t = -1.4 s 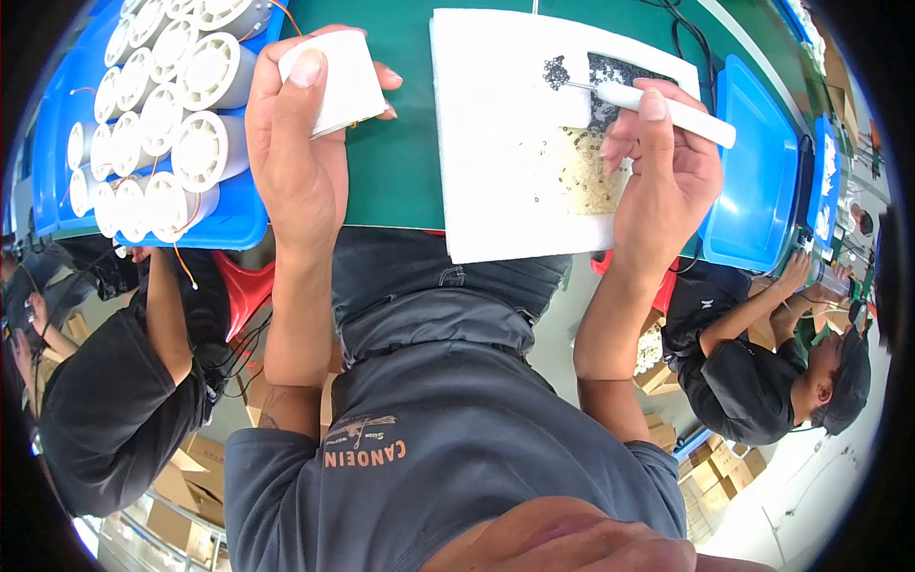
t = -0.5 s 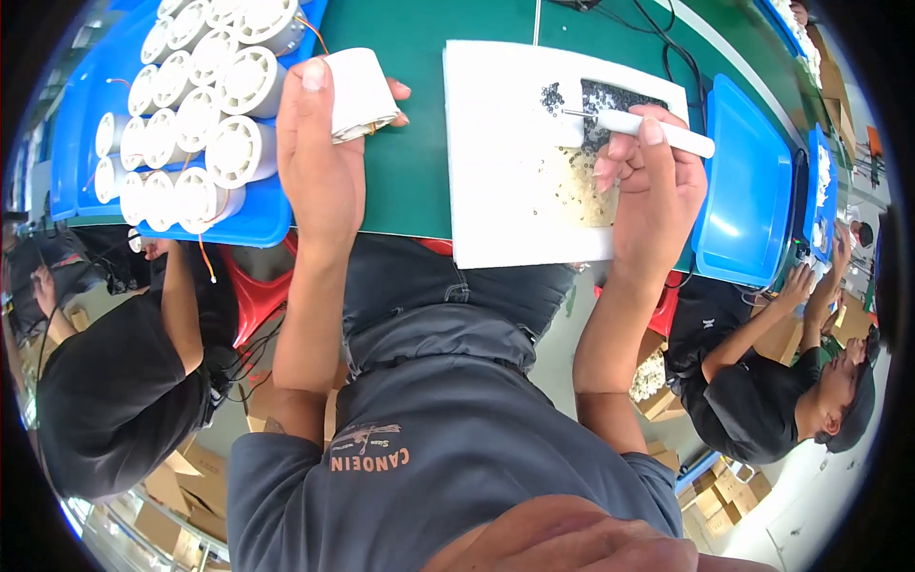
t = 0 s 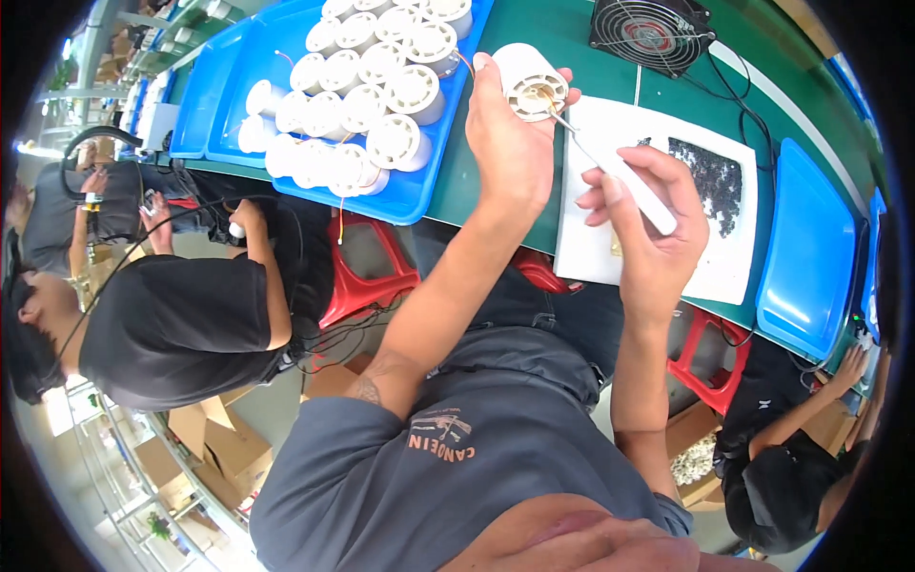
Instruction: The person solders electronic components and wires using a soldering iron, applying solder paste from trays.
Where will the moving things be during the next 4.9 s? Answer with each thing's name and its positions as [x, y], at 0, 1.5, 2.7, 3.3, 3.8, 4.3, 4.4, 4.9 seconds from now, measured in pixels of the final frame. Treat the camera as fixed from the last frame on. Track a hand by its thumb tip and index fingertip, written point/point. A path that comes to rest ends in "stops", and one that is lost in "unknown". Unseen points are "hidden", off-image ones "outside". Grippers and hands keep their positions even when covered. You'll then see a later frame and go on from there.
white pen-shaped tool with metal tip: [620, 174] [674, 151] [723, 203] [697, 200] [706, 198] [710, 195] [709, 193] [732, 203]
white cylindrical housing with wires: [528, 82] outside hidden hidden hidden hidden hidden hidden
left hand: [469, 57]/[519, 55] outside [549, 157]/[552, 137] [548, 156]/[557, 137] [549, 154]/[557, 139] [544, 154]/[553, 137] [542, 153]/[552, 136] [557, 123]/[563, 109]
right hand: [610, 182]/[619, 149] [659, 152]/[665, 115] [694, 190]/[702, 176] [666, 192]/[675, 175] [678, 191]/[678, 185] [684, 183]/[688, 173] [684, 181]/[687, 172] [736, 206]/[711, 178]

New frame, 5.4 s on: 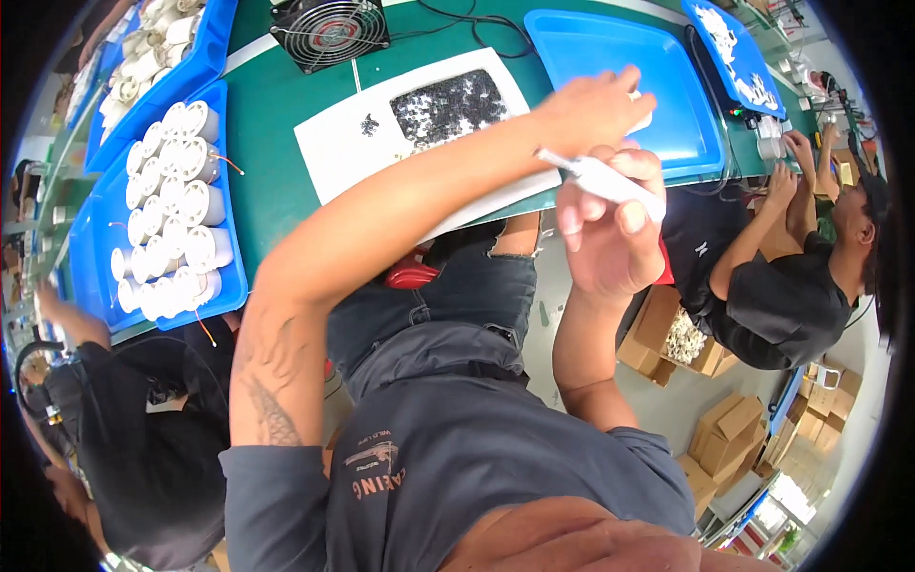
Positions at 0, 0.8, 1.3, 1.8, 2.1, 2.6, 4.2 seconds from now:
white pen-shaped tool with metal tip: [609, 183] [408, 130] [351, 122] [357, 99] [397, 69] [405, 96] [400, 137]
white cylindrical housing with wires: [638, 110] [320, 46] [294, 65] [317, 44] [260, 38] hidden hidden
left hand: [624, 133]/[632, 108] [262, 36]/[302, 13] [233, 76]/[281, 46] [263, 41]/[301, 38] [218, 37]/[236, 23] [181, 88]/[192, 56] [289, 195]/[285, 172]
right hand: [630, 211]/[603, 146] [396, 135]/[393, 93] [339, 126]/[335, 96] [343, 95]/[342, 78] [398, 81]/[391, 54] [389, 106]/[385, 89] [381, 152]/[384, 135]

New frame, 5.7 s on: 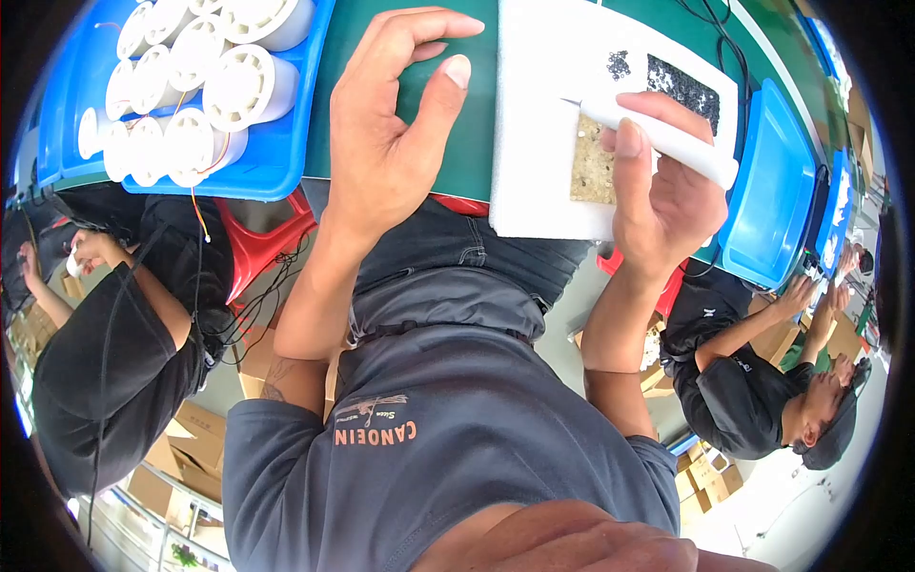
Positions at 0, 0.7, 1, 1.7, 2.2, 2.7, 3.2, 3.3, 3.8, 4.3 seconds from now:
white pen-shaped tool with metal tip: [658, 136] [717, 139] [712, 130] [696, 113] [742, 179] [780, 337] [787, 272] [770, 216] [652, 67] [650, 66]
white cylindrical housing with wires: hidden hidden hidden hidden [809, 274] [834, 219] [853, 145] hidden outside hidden
right hand: [613, 126]/[630, 107] [706, 126]/[704, 106] [694, 116]/[695, 98] [705, 110]/[682, 96] [755, 220]/[752, 162] [770, 360]/[794, 321] [774, 294]/[799, 262] [759, 238]/[788, 208] [641, 60]/[652, 28] [638, 60]/[652, 29]

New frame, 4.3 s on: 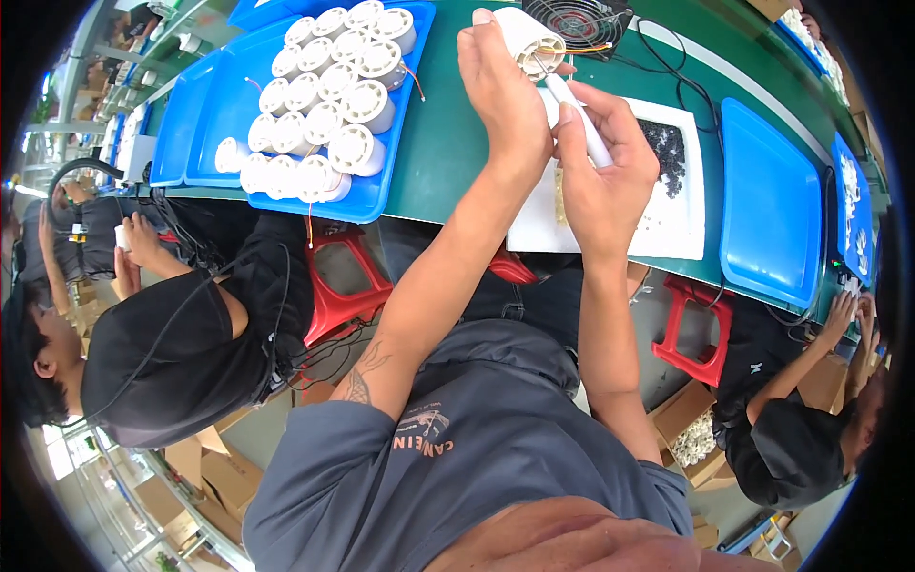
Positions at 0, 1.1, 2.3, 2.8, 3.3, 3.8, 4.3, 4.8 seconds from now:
white pen-shaped tool with metal tip: [576, 116] [682, 125] [697, 167] [697, 168] [698, 170] [697, 168] [673, 163] [617, 159]
left hand: [478, 16]/[515, 28] outside [578, 54]/[584, 73] [594, 102]/[595, 101] [584, 90]/[586, 77] [585, 75]/[579, 75] [564, 48]/[578, 58] [565, 79]/[588, 77]
right hand: [566, 115]/[572, 92] [683, 145]/[688, 117] [697, 188]/[691, 156] [695, 186]/[693, 156] [695, 187]/[693, 158] [693, 184]/[693, 154] [666, 181]/[673, 140] [609, 169]/[613, 119]

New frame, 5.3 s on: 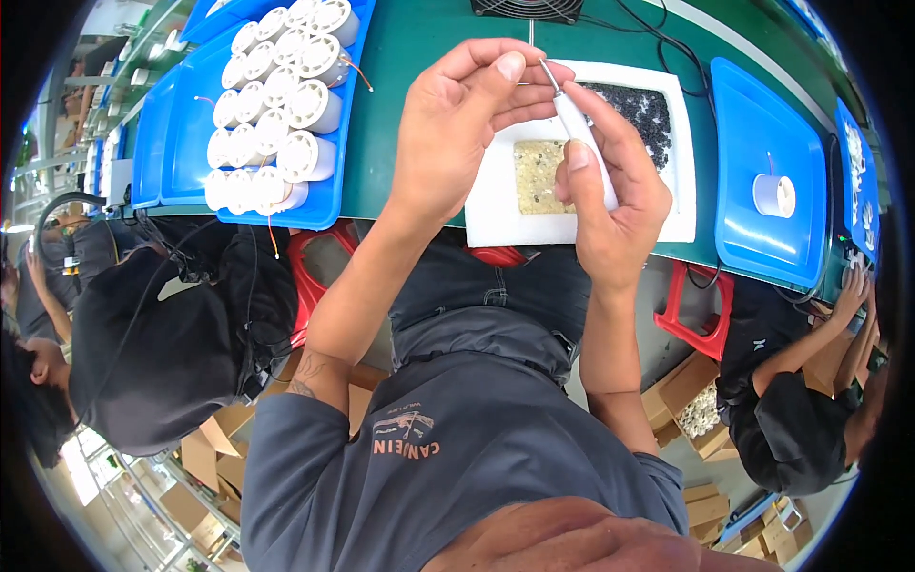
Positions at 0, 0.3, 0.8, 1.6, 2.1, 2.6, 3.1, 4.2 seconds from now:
white pen-shaped tool with metal tip: [582, 139] [579, 143] [609, 141] [742, 210] [615, 111] [643, 127] [621, 120] [626, 145]
white cylindrical housing with wires: [773, 196] [773, 196] [773, 196] [687, 165] [409, 187] [420, 178] [418, 177] [477, 137]
left hand: [513, 59]/[540, 54] [523, 85]/[536, 68] [513, 79]/[521, 59] [647, 226]/[670, 135] [404, 173]/[397, 144] [411, 153]/[416, 138] [405, 153]/[413, 139] [482, 119]/[493, 79]
right hand: [574, 152]/[575, 94] [571, 156]/[572, 101] [609, 159]/[617, 106] [693, 202]/[708, 183] [625, 146]/[627, 83] [625, 125]/[623, 97] [600, 119]/[600, 96] [609, 152]/[615, 111]

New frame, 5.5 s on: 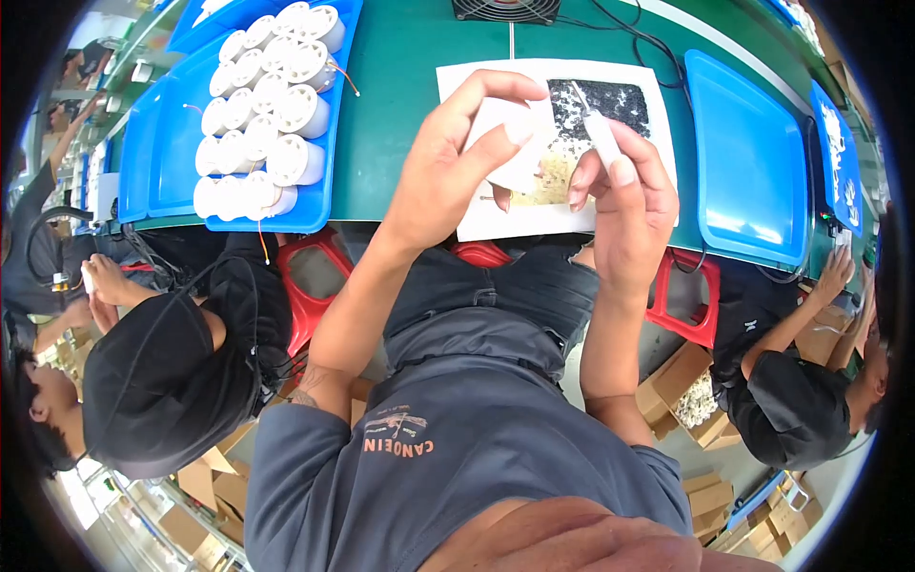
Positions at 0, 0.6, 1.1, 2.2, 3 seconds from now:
white pen-shaped tool with metal tip: [603, 142] [515, 157] [513, 156] [530, 106] [598, 128]
white cylindrical housing with wires: [506, 140] [453, 63] [451, 68] [445, 6] hidden
left hand: [520, 123]/[542, 95] [377, 47]/[446, 48] [383, 52]/[437, 58] outside [402, 114]/[399, 94]
right hand: [612, 162]/[600, 120] [509, 166]/[514, 124] [507, 164]/[510, 124] [522, 118]/[523, 83] [575, 128]/[583, 113]

